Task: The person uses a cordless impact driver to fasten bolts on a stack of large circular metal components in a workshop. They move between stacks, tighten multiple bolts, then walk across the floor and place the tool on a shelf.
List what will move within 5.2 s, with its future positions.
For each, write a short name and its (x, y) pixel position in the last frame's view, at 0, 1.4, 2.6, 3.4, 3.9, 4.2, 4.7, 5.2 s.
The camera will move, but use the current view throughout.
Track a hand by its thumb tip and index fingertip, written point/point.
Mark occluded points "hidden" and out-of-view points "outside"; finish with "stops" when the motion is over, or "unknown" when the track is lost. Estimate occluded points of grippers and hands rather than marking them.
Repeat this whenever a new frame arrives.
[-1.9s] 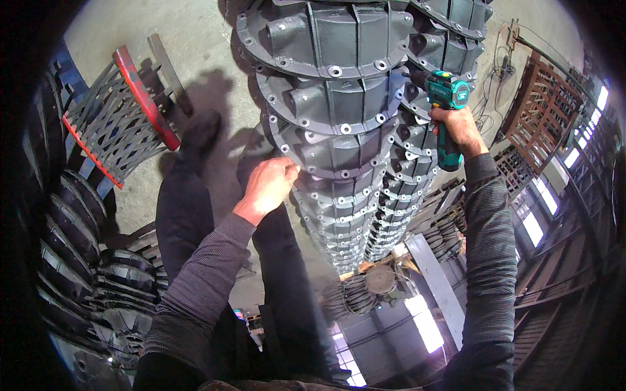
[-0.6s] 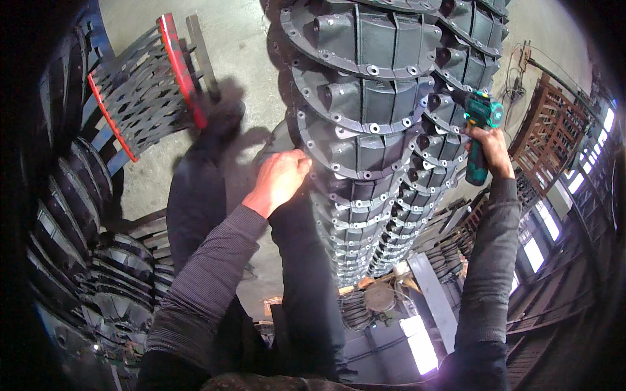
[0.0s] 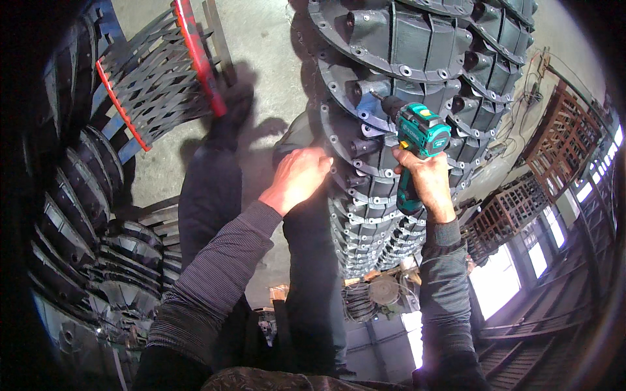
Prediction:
teal cordless impact driver: (421, 135) (419, 122) (472, 134) (509, 73) (514, 62) (514, 58) (514, 56) (513, 53)
left hand: (329, 162)/(321, 162) (342, 152)/(337, 154) (335, 141)/(330, 142) (339, 142)/(333, 143) (337, 154)/(332, 156) (335, 152)/(328, 155) (337, 152)/(330, 156) (335, 146)/(328, 149)
right hand: (397, 153)/(399, 144) (403, 144)/(408, 142) (448, 150)/(450, 138) (489, 80)/(489, 77) (503, 78)/(504, 75) (503, 77)/(503, 73) (504, 75)/(505, 71) (508, 78)/(506, 80)

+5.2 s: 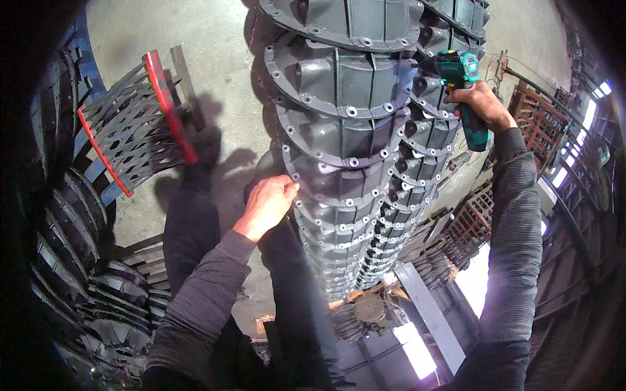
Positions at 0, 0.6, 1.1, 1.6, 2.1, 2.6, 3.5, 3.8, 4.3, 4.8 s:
teal cordless impact driver: (458, 73) (417, 86) (375, 80) (371, 64) (370, 60) (369, 61) (361, 97) (349, 149) (397, 157) (394, 123)
red folding stool with woven straps: (136, 125) (136, 125) (136, 125) (136, 125) (136, 125) (136, 125) (153, 127) (161, 109) hidden hidden
left hand: (296, 185)/(290, 188) (297, 185)/(292, 191) (295, 185)/(291, 193) (295, 186)/(292, 194) (297, 184)/(294, 186) (297, 185)/(294, 186) (127, 154)/(125, 153) (131, 137)/(125, 138) unknown
right hand: (454, 98)/(452, 101) (405, 120)/(406, 113) (361, 113)/(363, 103) (370, 98)/(375, 86) (372, 92)/(378, 86) (373, 93)/(379, 85) (346, 126)/(345, 119) (324, 175)/(323, 164) (369, 171)/(368, 163) (355, 111)/(350, 117)

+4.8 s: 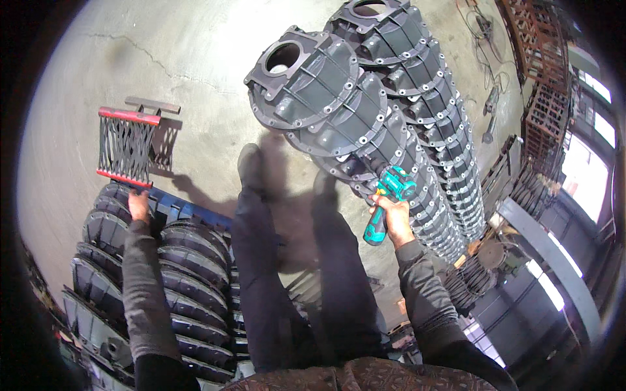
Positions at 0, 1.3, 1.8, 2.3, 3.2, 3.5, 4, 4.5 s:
teal cordless impact driver: (394, 188) (396, 108) (399, 103) (401, 100) (417, 123) (353, 181) (342, 180) (346, 178)
left hand: (145, 191)/(139, 188) (266, 150)/(265, 145) (272, 152)/(271, 149) (283, 156)/(281, 156) (285, 170)/(278, 169) stops
right hand: (374, 197)/(375, 196) (378, 114)/(379, 112) (383, 114)/(386, 115) (384, 112)/(386, 116) (400, 138)/(400, 137) (332, 191)/(334, 186) (320, 183)/(322, 182) (324, 185)/(331, 181)

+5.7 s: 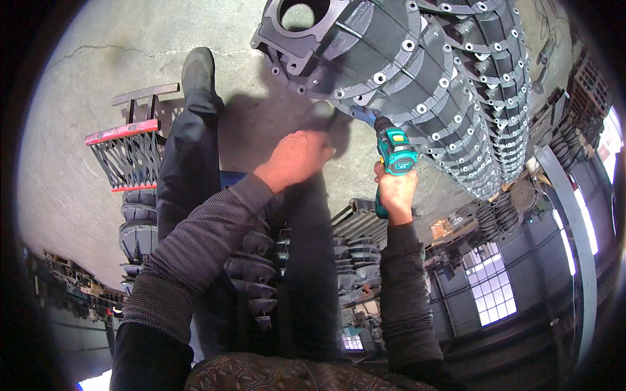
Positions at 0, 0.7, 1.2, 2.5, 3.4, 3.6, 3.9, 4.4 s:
teal cordless impact driver: (396, 153) (379, 167) (360, 133) (350, 131) (364, 155) (407, 121) (445, 40) (447, 19)
left hand: (331, 153)/(322, 148) (323, 153)/(311, 151) (318, 150)/(306, 149) (317, 143)/(302, 144) (315, 144)/(302, 143) (315, 141)/(300, 141) (312, 137)/(300, 138) (315, 126)/(302, 130)
right hand: (378, 165)/(384, 166) (356, 185)/(362, 171) (333, 151)/(338, 143) (334, 147)/(346, 149) (339, 175)/(344, 161) (371, 137)/(379, 123) (407, 50)/(409, 50) (414, 34)/(419, 34)

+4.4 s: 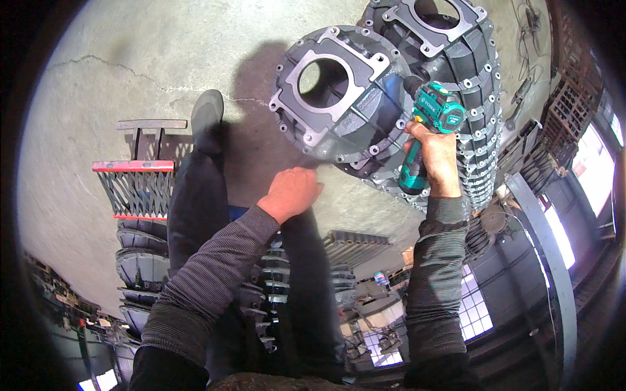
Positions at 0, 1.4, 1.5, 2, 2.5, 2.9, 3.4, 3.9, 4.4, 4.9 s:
teal cordless impact driver: (437, 110) (438, 97) (434, 94) (434, 103) (368, 235) (393, 199) (444, 117) (393, 48) outside hidden
left hand: (319, 185)/(306, 186) (317, 184)/(304, 183) (311, 188)/(299, 186) (142, 252)/(142, 254) (84, 130)/(98, 135) unknown
right hand: (409, 123)/(412, 121) (424, 120)/(421, 118) (421, 116)/(419, 115) (427, 127)/(429, 128) (353, 252)/(353, 252) (345, 220)/(342, 215) (415, 103)/(402, 103) outside outside unknown

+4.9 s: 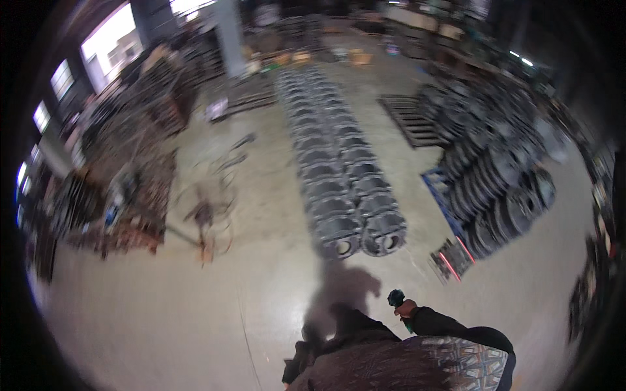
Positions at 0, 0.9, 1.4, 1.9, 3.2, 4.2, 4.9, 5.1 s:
teal cordless impact driver: (397, 299) (402, 341) (411, 330) (419, 329) (430, 358) (516, 266) (532, 213) (528, 207)
left hand: (292, 341)/(296, 341) (285, 328)/(288, 328) (292, 356)/(295, 354) (292, 385)/(294, 382) (323, 324)/(320, 328) (413, 239)/(411, 243) (443, 303)/(437, 311) (454, 295)/(449, 301)
right hand: (394, 314)/(399, 314) (393, 353)/(396, 356) (403, 342)/(407, 344) (411, 341)/(415, 343) (424, 360)/(420, 364) (512, 264)/(510, 265) (529, 219)/(532, 215) (528, 215)/(533, 205)

